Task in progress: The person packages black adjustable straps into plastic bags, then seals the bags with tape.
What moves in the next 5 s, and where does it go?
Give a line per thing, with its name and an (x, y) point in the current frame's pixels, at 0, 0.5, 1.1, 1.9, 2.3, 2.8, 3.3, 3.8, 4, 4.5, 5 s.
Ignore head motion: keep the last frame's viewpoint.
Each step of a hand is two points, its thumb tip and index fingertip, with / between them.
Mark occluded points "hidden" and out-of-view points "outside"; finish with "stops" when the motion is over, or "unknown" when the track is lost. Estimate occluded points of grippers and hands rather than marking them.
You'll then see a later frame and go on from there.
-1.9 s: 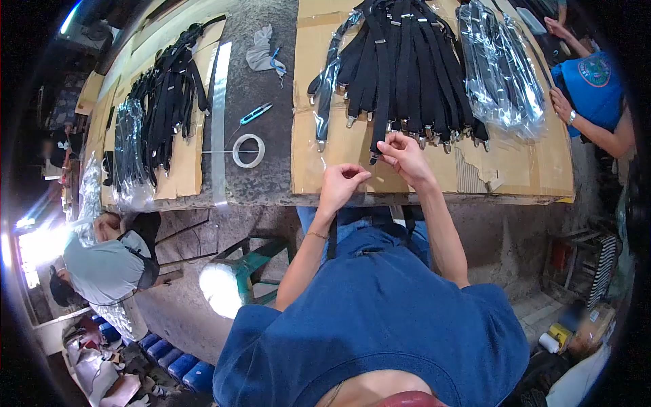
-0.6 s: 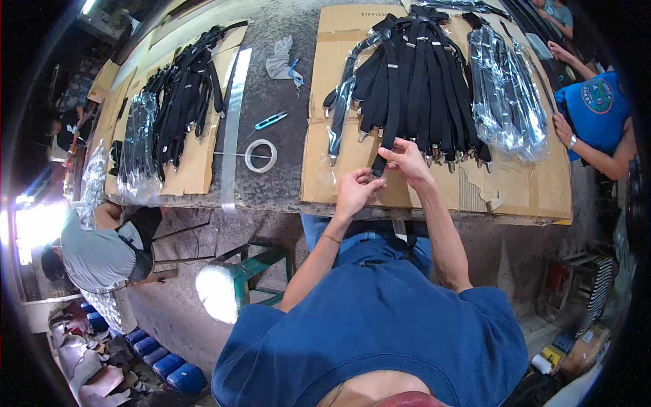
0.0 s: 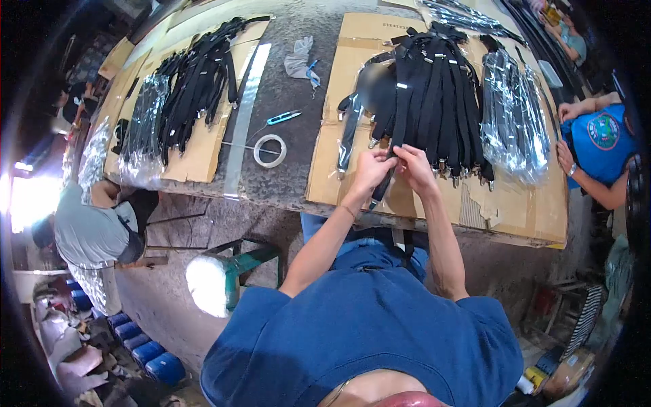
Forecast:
black suspenders with metal clips: (402, 102) (400, 107) (401, 110) (388, 99) (386, 97) (398, 101) (421, 83) (462, 88) (485, 83) (553, 73) (574, 82)
clear plastic sleeve: (378, 195) (379, 202) (383, 196) (390, 175) (390, 175) (396, 169) (428, 160) (473, 165) (488, 162) (565, 124) (577, 121)
left hand: (395, 162)/(393, 157) (397, 161)/(398, 157) (406, 140)/(405, 140) (404, 107)/(390, 106) (401, 99)/(380, 101) (383, 98)/(371, 102) (425, 49)/(423, 34) (483, 55)/(468, 27) (498, 59)/(467, 33) (489, 182)/(493, 172) (525, 171)/(526, 168)
right hand: (396, 147)/(392, 152) (397, 125)/(398, 129) (407, 109)/(405, 111) (407, 91)/(407, 95) (406, 84)/(410, 88) (412, 88)/(414, 88) (444, 47)/(443, 39) (490, 65)/(485, 28) (522, 75)/(520, 33) unknown

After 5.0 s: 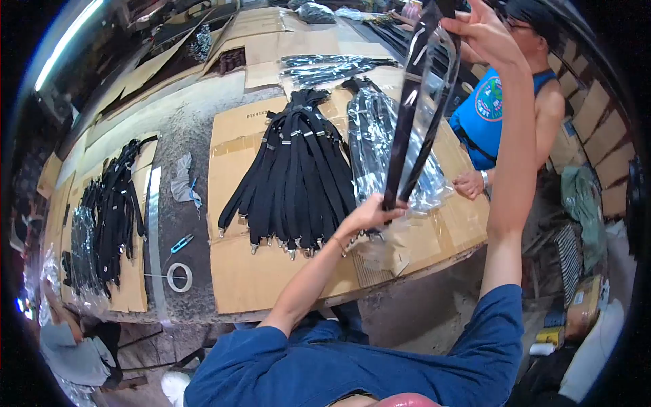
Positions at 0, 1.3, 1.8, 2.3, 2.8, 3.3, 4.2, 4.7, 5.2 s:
black suspenders with metal clips: (417, 92) (376, 138) (376, 138) (376, 138) (376, 138) (376, 138) hidden hidden hidden
black suspenders with metal clips: hidden hidden hidden hidden hidden (317, 151) (279, 113) (287, 165) (288, 185)
left hand: (401, 214)/(404, 208) (411, 293)/(412, 294) (204, 288)/(201, 287) (172, 338)/(178, 328) (166, 333)/(173, 327) (175, 328)/(177, 325) (174, 330)/(174, 327) (181, 345)/(185, 344) (173, 336)/(177, 332)
right hand: (448, 26)/outside (369, 82)/(370, 72) (265, 184)/(264, 170) (286, 176)/(292, 166) (299, 120)/(310, 116) (293, 109)/(307, 104) (251, 117)/(257, 113) (257, 87)/(258, 69) (293, 136)/(296, 123)

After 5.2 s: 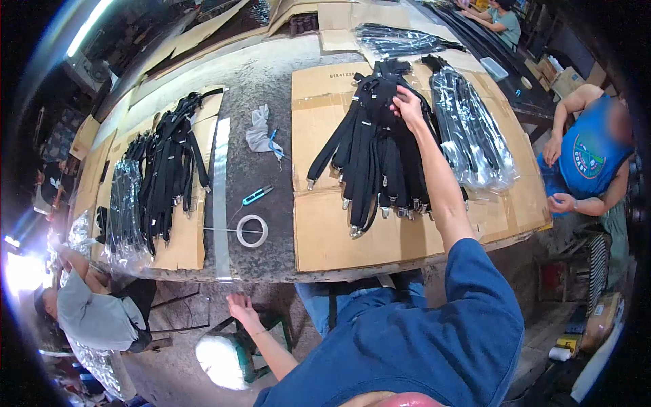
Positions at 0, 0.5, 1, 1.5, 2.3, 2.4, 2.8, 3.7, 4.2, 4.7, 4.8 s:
clear plastic sleeve: hidden hidden (221, 205) (221, 224) (183, 328) (180, 352) (318, 326) (304, 286) (312, 271) (327, 264) (331, 263)
left hand: (227, 297)/(231, 293) (224, 296)/(228, 290) (224, 286)/(225, 282) (235, 293)/(231, 296) (163, 399)/(164, 398) outside (351, 306)/(343, 313) (307, 265)/(298, 267) (311, 253)/(311, 252) (326, 248)/(321, 251) (329, 245)/(325, 248)
right hand: (393, 98)/(395, 87) (379, 120)/(386, 109) (362, 216)/(369, 198) (369, 210)/(376, 201) (348, 216)/(360, 210) (349, 215)/(361, 210) (364, 258)/(360, 238) (316, 268)/(311, 266) (348, 227)/(358, 218) (358, 210)/(372, 200) (357, 209)/(370, 204)

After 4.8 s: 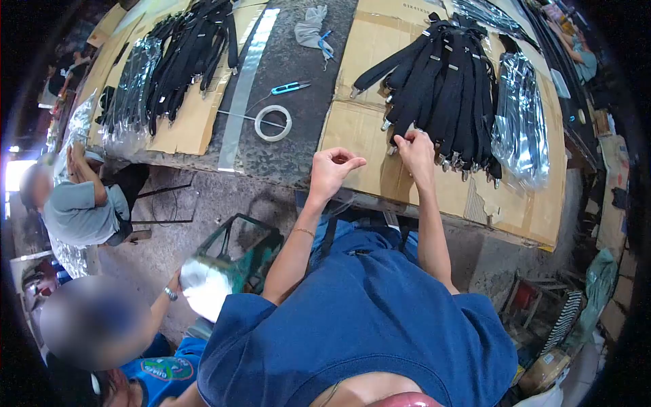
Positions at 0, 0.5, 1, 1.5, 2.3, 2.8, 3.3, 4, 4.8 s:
black suspenders with metal clips: (431, 90) (428, 84) (426, 87) (426, 81) (428, 83) (437, 85) (456, 76) (454, 70) (452, 78)
clear plastic sleeve: (358, 181) (373, 179) (380, 173) (367, 164) (385, 155) (400, 158) (416, 155) (425, 134) (423, 146)
left hand: (362, 161)/(356, 162) (379, 159)/(370, 160) (390, 156)/(381, 155) (396, 140)/(396, 141) (421, 126)/(423, 128) (438, 108)/(440, 111) (464, 99)/(464, 99) (481, 83)/(480, 87) (483, 104)/(482, 107)
right hand: (400, 135)/(413, 136) (401, 130)/(403, 123) (396, 136)/(400, 129) (406, 118)/(405, 125) (426, 95)/(416, 97) (450, 85)/(440, 82) (477, 78)/(465, 72) (492, 71)/(485, 69) (502, 37)/(495, 32)

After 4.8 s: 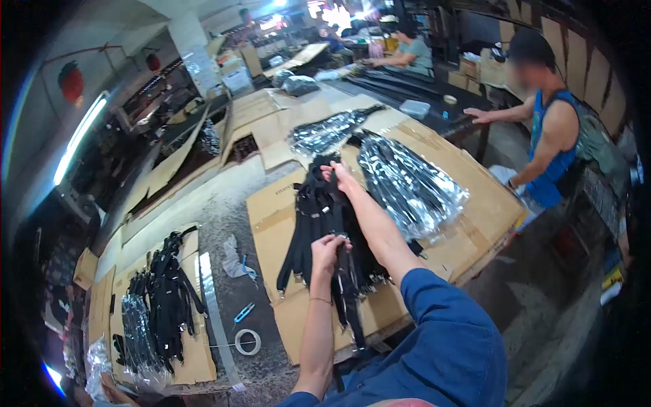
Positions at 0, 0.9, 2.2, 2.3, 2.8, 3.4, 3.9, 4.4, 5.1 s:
black suspenders with metal clips: (339, 219) (313, 210) (339, 242) (336, 258) (331, 242) (331, 239) (332, 242) (332, 243) (332, 248)
clear plastic sleeve: (348, 290) (325, 293) (308, 280) stops
clear plastic sleeve: hidden hidden hidden hidden (215, 336) (216, 344) (212, 360) (217, 364) (218, 382)
left hand: (342, 237)/(344, 238) (301, 241)/(296, 233) (314, 196)/(302, 188) (307, 218)/(292, 206) (242, 394)/(248, 392) (235, 394)/(235, 395) outside outside outside
right hand: (330, 160)/(325, 162) (241, 155)/(240, 139) (344, 312)/(348, 312) (345, 312)/(353, 312) (346, 311)/(349, 310) stops

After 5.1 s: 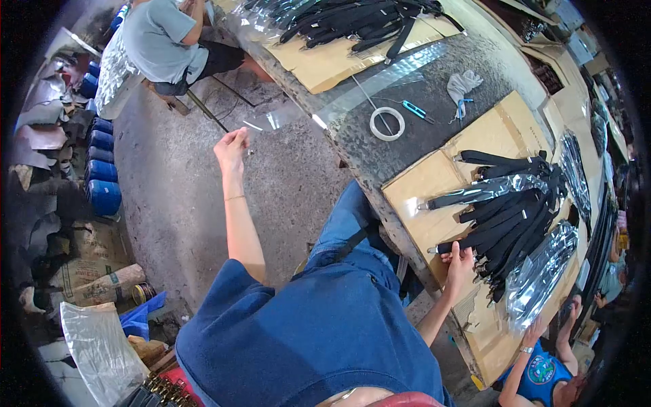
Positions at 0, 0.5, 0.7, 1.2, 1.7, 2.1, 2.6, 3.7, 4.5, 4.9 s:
clear plastic sleeve: (325, 105) (329, 102) (314, 106) (225, 143) (317, 210) (378, 237) (403, 235) (431, 248) (431, 251) (424, 247)
left hand: (241, 128)/(244, 129) (256, 120)/(259, 123) (237, 125)/(241, 126) (156, 180)/(158, 181) (337, 205)/(337, 202) (388, 224)/(383, 218) (421, 223)/(418, 221) (436, 238)/(436, 236) (436, 238)/(434, 239) (430, 239)/(434, 231)

